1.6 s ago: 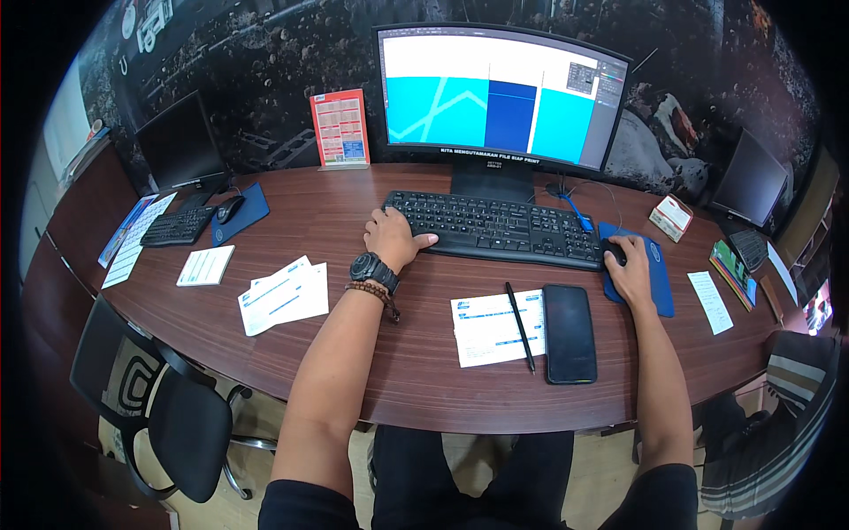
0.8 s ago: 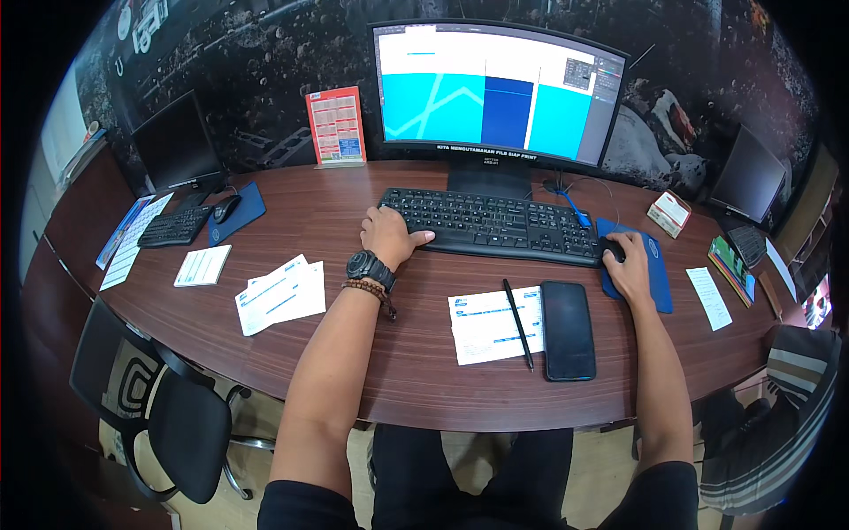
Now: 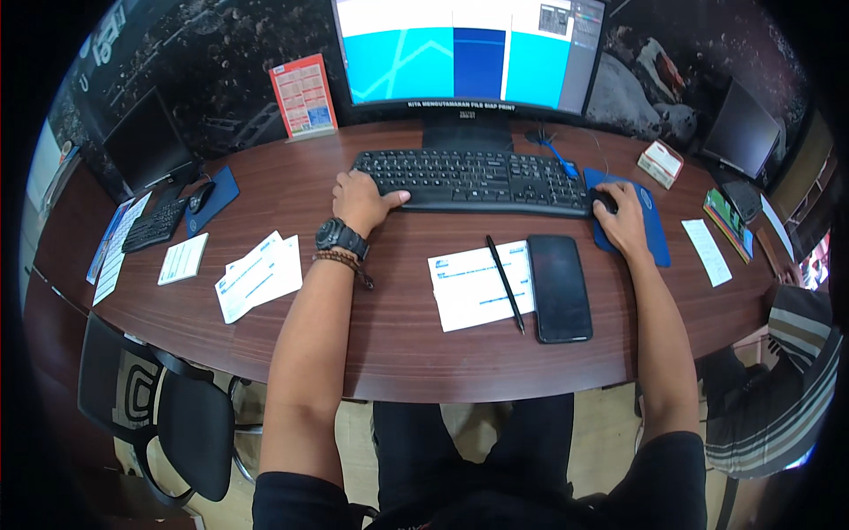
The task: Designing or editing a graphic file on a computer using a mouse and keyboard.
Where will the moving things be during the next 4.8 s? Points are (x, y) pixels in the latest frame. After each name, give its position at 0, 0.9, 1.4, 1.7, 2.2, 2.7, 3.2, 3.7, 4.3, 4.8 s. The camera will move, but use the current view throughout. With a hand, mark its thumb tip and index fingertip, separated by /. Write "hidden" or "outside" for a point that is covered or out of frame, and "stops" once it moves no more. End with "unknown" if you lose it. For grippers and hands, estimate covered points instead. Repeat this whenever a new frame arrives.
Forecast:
right hand: (601, 205)/(601, 189) (605, 205)/(606, 190) (604, 204)/(606, 189) (606, 205)/(608, 190) (606, 205)/(609, 190) (606, 205)/(609, 191) (606, 204)/(609, 191) (604, 205)/(608, 191) (598, 209)/(592, 207) (602, 205)/(607, 192)

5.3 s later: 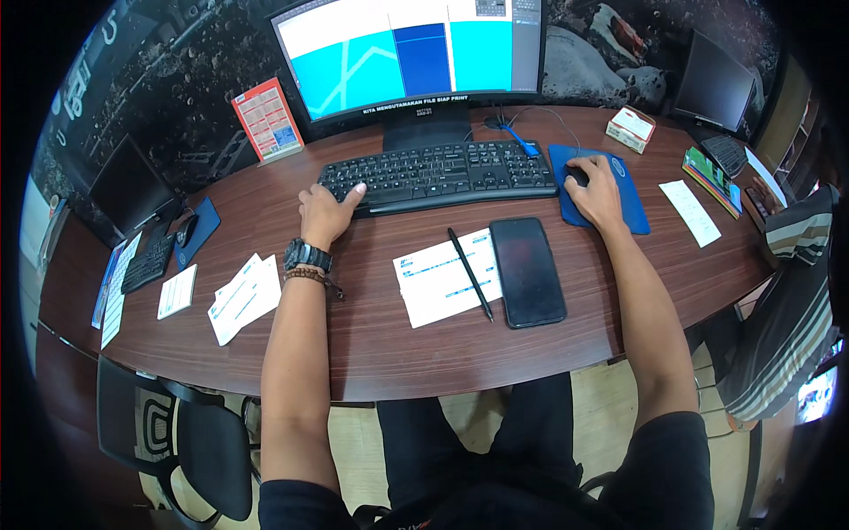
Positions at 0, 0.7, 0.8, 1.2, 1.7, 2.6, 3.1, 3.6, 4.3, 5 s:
left hand: (363, 189)/(318, 187) (365, 193)/(330, 206) (365, 193)/(330, 206) unknown

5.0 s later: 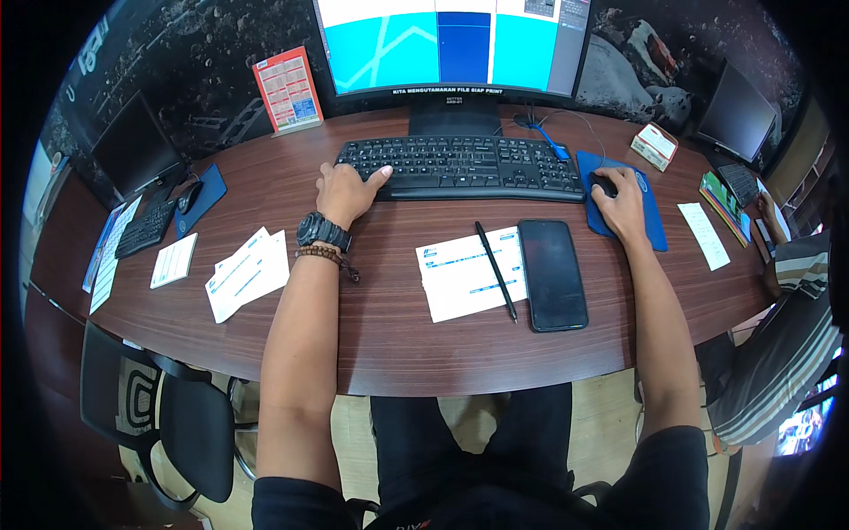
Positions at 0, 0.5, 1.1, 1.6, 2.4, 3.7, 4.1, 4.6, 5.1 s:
left hand: (390, 173)/(350, 185) (391, 172)/(351, 186) (390, 173)/(351, 186) (390, 172)/(352, 187) (389, 173)/(350, 185) (398, 178)/(372, 168) (399, 178)/(372, 168) (401, 179)/(370, 166) (406, 181)/(365, 164)
right hand: (599, 188)/(601, 172) (598, 188)/(600, 173) (598, 187)/(601, 173) (597, 188)/(599, 173) (594, 189)/(587, 185) (596, 188)/(600, 173) (597, 188)/(600, 173) (597, 186)/(601, 172) (455, 158)/(454, 146)

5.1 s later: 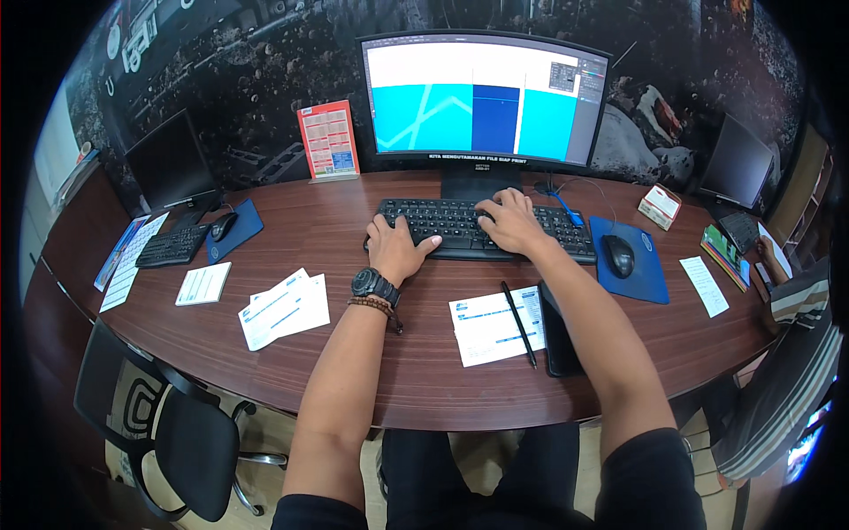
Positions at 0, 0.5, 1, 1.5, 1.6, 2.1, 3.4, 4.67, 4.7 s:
black wired computer mouse: (617, 254) (601, 235) (613, 244) stops
left hand: (436, 241)/(398, 221) (439, 243)/(399, 223) (438, 245)/(398, 224) (439, 246)/(399, 226) (438, 245)/(398, 226) (438, 246)/(397, 224) (437, 246)/(385, 227) (434, 245)/(380, 235) (434, 245)/(379, 235)
right hand: (480, 221)/(479, 210) (594, 235)/(595, 224) (605, 246)/(609, 231) stops

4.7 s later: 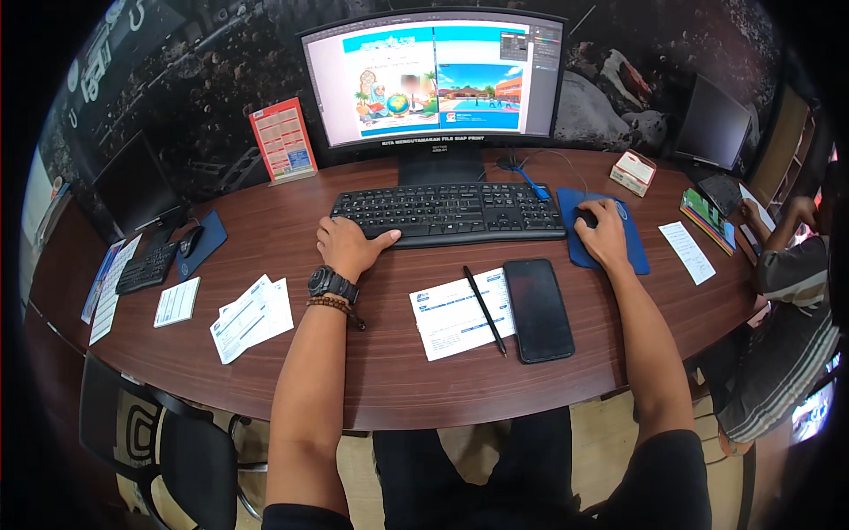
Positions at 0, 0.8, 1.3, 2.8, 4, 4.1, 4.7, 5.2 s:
left hand: (397, 235)/(342, 231) (396, 236)/(342, 231) (382, 229)/(345, 224) (378, 228)/(352, 224) (384, 231)/(342, 226) (386, 233)/(341, 229) unknown

